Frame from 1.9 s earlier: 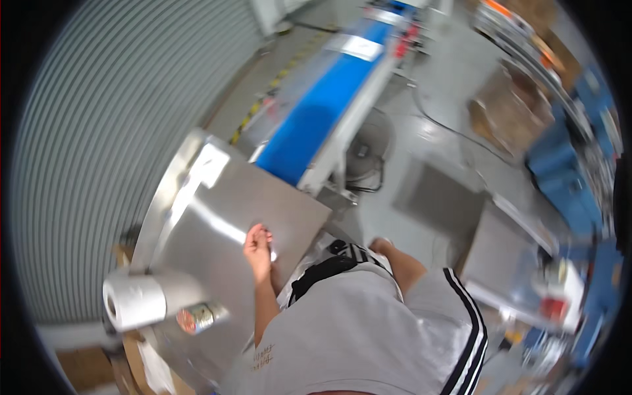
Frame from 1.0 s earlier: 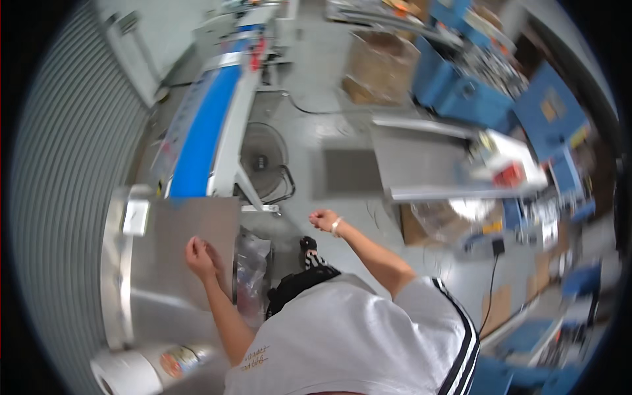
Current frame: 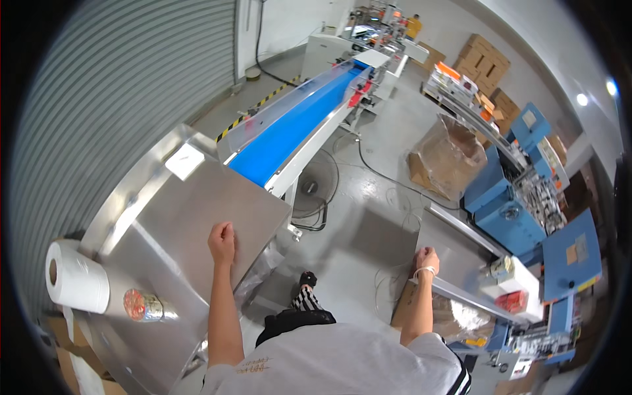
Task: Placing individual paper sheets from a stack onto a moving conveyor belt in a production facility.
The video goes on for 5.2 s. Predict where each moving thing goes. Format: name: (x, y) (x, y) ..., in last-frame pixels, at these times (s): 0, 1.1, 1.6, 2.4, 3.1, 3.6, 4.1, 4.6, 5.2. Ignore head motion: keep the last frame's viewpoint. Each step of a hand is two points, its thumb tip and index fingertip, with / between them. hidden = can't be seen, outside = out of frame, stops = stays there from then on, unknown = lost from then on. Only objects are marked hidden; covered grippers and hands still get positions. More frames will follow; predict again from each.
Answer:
left hand: (229, 226)/(230, 225) (184, 237)/(194, 224) (187, 238)/(196, 227) (191, 221)/(195, 214) (281, 253)/(277, 245) (423, 257)/(425, 252) (451, 278)/(452, 275) (452, 284)/(453, 281) (484, 290)/(485, 284)
right hand: (422, 248)/(426, 250) (417, 253)/(419, 264) (415, 262)/(414, 273) (418, 242)/(414, 250) (408, 275)/(403, 278) (400, 358)/(399, 360) (388, 379)/(386, 379) (417, 340)/(414, 341) (501, 307)/(500, 306)

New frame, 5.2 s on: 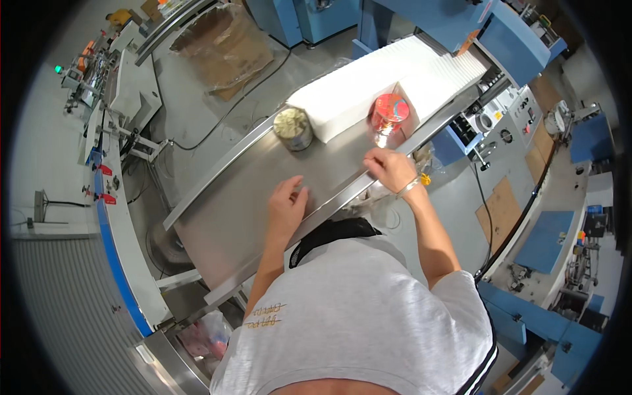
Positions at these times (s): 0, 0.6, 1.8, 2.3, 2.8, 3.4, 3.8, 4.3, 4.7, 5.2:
can with pale yellow top: (293, 128) (293, 128) (293, 128) (288, 127) (317, 183) stops
left hand: (304, 190)/(299, 179) (392, 131)/(380, 101) (356, 142)/(357, 124) (304, 138)/(270, 112) (294, 117)/(304, 126) (312, 105)/(302, 114) (314, 106)/(294, 116) (314, 106)/(297, 116) (315, 102)/(298, 113) (317, 104)/(295, 120)
right hand: (369, 164)/(370, 160) (407, 145)/(406, 137) (372, 141)/(371, 134) (306, 128)/(303, 115) (314, 138)/(305, 121) (413, 58)/(410, 54) (412, 40)/(411, 39) (411, 41)/(412, 40) (408, 45)/(410, 45) (391, 53)/(402, 52)

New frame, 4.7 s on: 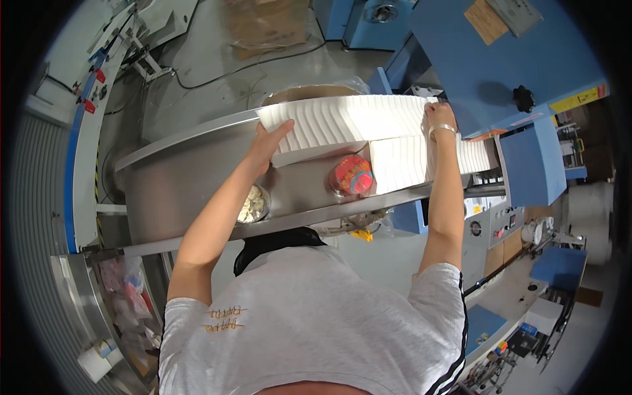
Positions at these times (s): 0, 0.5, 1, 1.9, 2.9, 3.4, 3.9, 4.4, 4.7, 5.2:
long stack of white paper napkins: (348, 122) (341, 121) (239, 139) (229, 154) (243, 154) (231, 155) (190, 197) (215, 175) (201, 174) (83, 239)
can with pale yellow top: (251, 203) (251, 203) (251, 203) (245, 199) (393, 115) (385, 126) (385, 126) (385, 126) (385, 126) hidden
left hand: (292, 121)/(276, 120) (293, 123)/(271, 124) (187, 146)/(192, 140) (172, 161)/(172, 148) (171, 162)/(169, 153) (175, 162)/(174, 149) (139, 214)/(140, 199) (162, 198)/(160, 182) (151, 197)/(154, 177) (73, 277)/(74, 267)
right hand: (427, 105)/(430, 105) (404, 104)/(417, 108) (299, 108)/(325, 113) (243, 206)/(274, 182) (365, 114)/(378, 119) (296, 139)/(319, 127) (264, 151)/(277, 158) (259, 177)/(275, 167) (236, 181)/(253, 163) (95, 191)/(101, 172)

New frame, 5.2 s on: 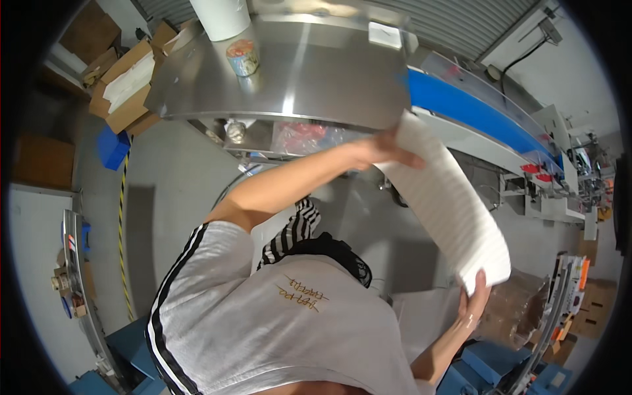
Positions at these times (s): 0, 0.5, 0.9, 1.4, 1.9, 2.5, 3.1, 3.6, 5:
long stack of white paper napkins: (449, 202) (331, 78) (337, 73) (343, 69) (349, 67) (342, 68) (334, 71) (340, 70) (345, 65)
small bundle of white napkins: hidden hidden hidden hidden hidden hidden hidden (453, 40) (452, 76)
left hand: (425, 167)/(421, 136) (287, 57)/(275, 65) (284, 54)/(262, 42) (412, 89)/(404, 72) (410, 86)/(400, 78) (403, 90)/(397, 79) (413, 95)/(404, 81) (415, 93)/(407, 80) (393, 98)/(393, 77)
right hand: (479, 273)/(484, 264) (386, 88)/(389, 88) (393, 83)/(399, 80) (406, 69)/(399, 78) (407, 66)/(395, 76) (402, 69)/(395, 76) (403, 68)/(397, 76) (408, 75)/(399, 77) (442, 94)/(440, 101)

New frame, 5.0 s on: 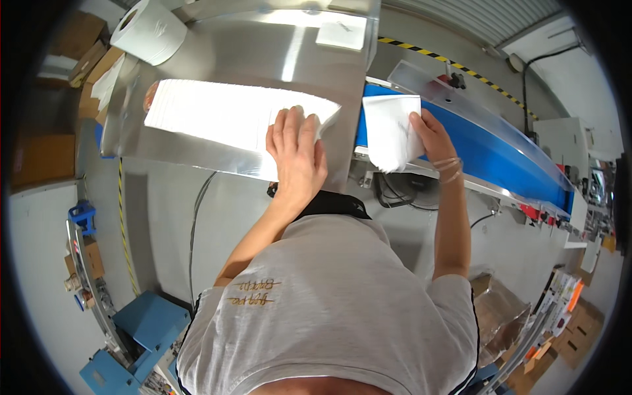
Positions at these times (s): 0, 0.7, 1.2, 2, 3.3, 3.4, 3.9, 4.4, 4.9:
long stack of white paper napkins: (242, 116) (241, 115) (237, 112) (230, 112) (217, 109) (217, 110) (216, 110) (211, 110) (209, 109)
small bundle of white napkins: (392, 131) (437, 126) (544, 181) (544, 181) (544, 181) (544, 181) (544, 181) hidden hidden
small bundle of white napkins: hidden (329, 114) (345, 126) (518, 166) (518, 166) (518, 166) (518, 166) (518, 166) hidden
small bundle of white napkins: hidden hidden hidden (331, 124) (443, 129) stops
small bundle of white napkins: hidden hidden hidden hidden (225, 110) (254, 115) (409, 120) (509, 169) (509, 169)
small bundle of white napkins: hidden hidden hidden hidden hidden hidden hidden (323, 115) (506, 159)
left hand: (316, 145)/(314, 117) (315, 149)/(322, 124) (316, 151)/(327, 131) (306, 150)/(317, 131) (283, 142)/(289, 120) (285, 143)/(292, 123) (275, 140)/(278, 117) (268, 142)/(269, 118) (270, 144)/(277, 126)
right hand: (412, 119)/(410, 126) (456, 122)/(453, 120) (346, 137)/(342, 111) (337, 135)/(330, 109) (383, 113)/(396, 93) (330, 124)/(328, 96) (418, 111)/(431, 110) (368, 105)/(371, 107) (311, 122)/(306, 98)

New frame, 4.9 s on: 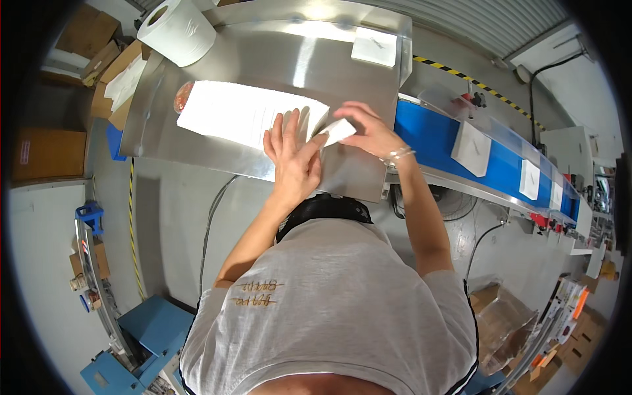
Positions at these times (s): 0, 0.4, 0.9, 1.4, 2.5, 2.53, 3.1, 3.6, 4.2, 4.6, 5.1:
long stack of white paper napkins: (251, 116) (248, 115) (244, 114) (238, 112) (233, 111) (233, 111) (229, 111) (228, 111) (225, 109) stops
small bundle of white napkins: (338, 131) (421, 131) (547, 179) (547, 179) (547, 179) (547, 179) (547, 179) hidden hidden hidden hidden
small bundle of white napkins: hidden hidden (328, 127) (523, 171) (523, 171) (523, 171) (523, 171) (523, 171) hidden hidden hidden
small bundle of white napkins: hidden hidden hidden (283, 113) (513, 162) (513, 162) (513, 162) (513, 162) (513, 162) (513, 162) hidden
small bundle of white napkins: hidden hidden hidden hidden (281, 119) (288, 124) (515, 170) stops
small bundle of white napkins: hidden hidden hidden hidden hidden hidden (219, 106) (381, 120) (419, 130) stops
small bundle of white napkins: hidden hidden hidden hidden hidden hidden hidden hidden (290, 124) (421, 131) (469, 148)
left hand: (312, 155)/(321, 138) (300, 147)/(303, 124) (298, 146)/(301, 126) (290, 149)/(297, 128) (282, 143)/(285, 120) (281, 142)/(282, 119) (273, 144)/(282, 124) (264, 139)/(262, 117) (264, 138)/(264, 116) (258, 139)/(260, 116) (257, 136)/(258, 118)
right hand: (348, 135)/(345, 111) (436, 125)/(443, 128) (352, 125)/(349, 115) (390, 123)/(401, 107) (322, 130)/(321, 115) (326, 129)/(325, 118) (363, 122)/(371, 98) (412, 120)/(417, 123) (315, 122)/(314, 111) (435, 125)/(447, 124) (312, 118)/(313, 104)

